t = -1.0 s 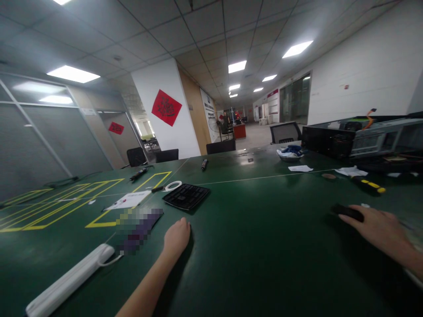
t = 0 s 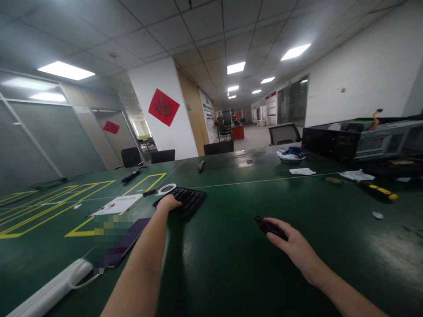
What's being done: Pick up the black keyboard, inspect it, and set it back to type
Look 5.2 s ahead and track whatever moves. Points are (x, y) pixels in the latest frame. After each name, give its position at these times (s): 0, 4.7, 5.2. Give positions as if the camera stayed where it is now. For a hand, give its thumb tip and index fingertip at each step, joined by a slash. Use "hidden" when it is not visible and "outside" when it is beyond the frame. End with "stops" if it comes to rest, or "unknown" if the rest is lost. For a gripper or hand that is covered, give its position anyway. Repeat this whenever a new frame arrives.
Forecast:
black keyboard: (181, 200) (274, 251) (246, 222)
black computer mouse: (271, 229) hidden (269, 242)
left hand: (183, 201)/(179, 200) (246, 237)/(243, 230) (231, 221)/(227, 217)

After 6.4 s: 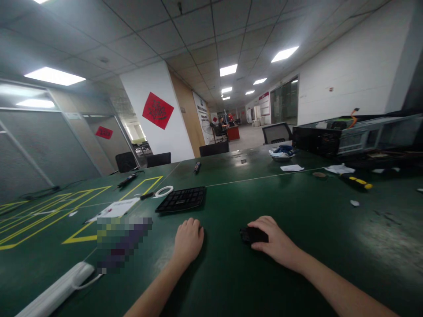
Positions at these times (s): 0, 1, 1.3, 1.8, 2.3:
black computer mouse: (254, 236) (340, 211) (324, 201) (276, 209) (275, 209)
left hand: (202, 228)/(201, 231) (205, 224)/(200, 226) (203, 224)/(197, 229) (180, 211)/(181, 224) (177, 189)/(174, 189)
right hand: (255, 245)/(250, 226) (333, 209)/(343, 193) (317, 203)/(326, 191) (271, 212)/(275, 200) (272, 212)/(274, 200)

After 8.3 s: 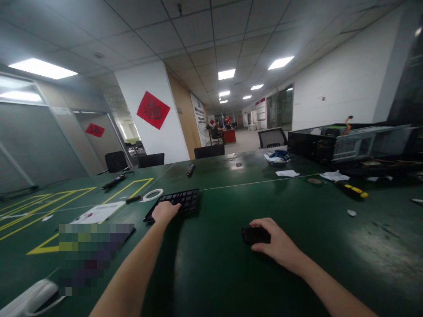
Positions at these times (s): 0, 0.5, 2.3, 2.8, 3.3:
black computer mouse: (255, 236) (255, 236) hidden (268, 222) (257, 232)
left hand: (181, 204)/(171, 208) (181, 232)/(185, 231) (197, 246)/(192, 245) (176, 224)/(178, 230) (174, 210)/(170, 208)

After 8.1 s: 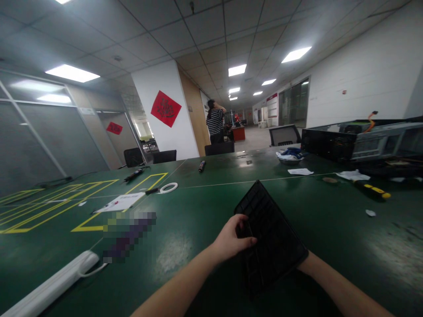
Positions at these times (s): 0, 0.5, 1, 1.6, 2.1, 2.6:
black keyboard: (268, 238) (233, 204) (191, 198) stops
black computer mouse: hidden (262, 235) (259, 234) (264, 228) (339, 219) (328, 217)
left hand: (254, 240)/(249, 222) (223, 206)/(218, 206) (195, 198)/(189, 201) (213, 224)/(215, 222) (213, 225)/(216, 224) (212, 222)/(207, 219)

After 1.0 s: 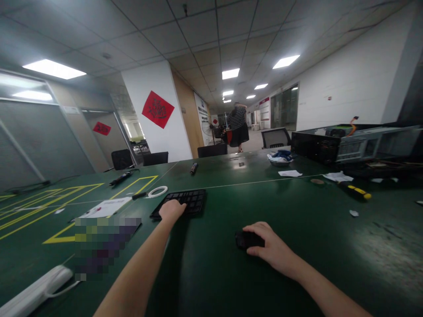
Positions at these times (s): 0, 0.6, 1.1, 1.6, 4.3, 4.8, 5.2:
black keyboard: (180, 203) (180, 205) (180, 205) (180, 205) (253, 242) stops
black computer mouse: (249, 240) (254, 233) (326, 221) (316, 219) hidden hidden hidden
left hand: (185, 203)/(178, 207) (202, 231)/(205, 228) (203, 231)/(206, 230) (202, 228)/(197, 226) (217, 218)/(221, 223) (233, 229)/(230, 234) (236, 227)/(231, 234)
right hand: (251, 250)/(245, 231) (254, 240)/(251, 221) (320, 221)/(327, 212) (310, 219)/(316, 213) unknown

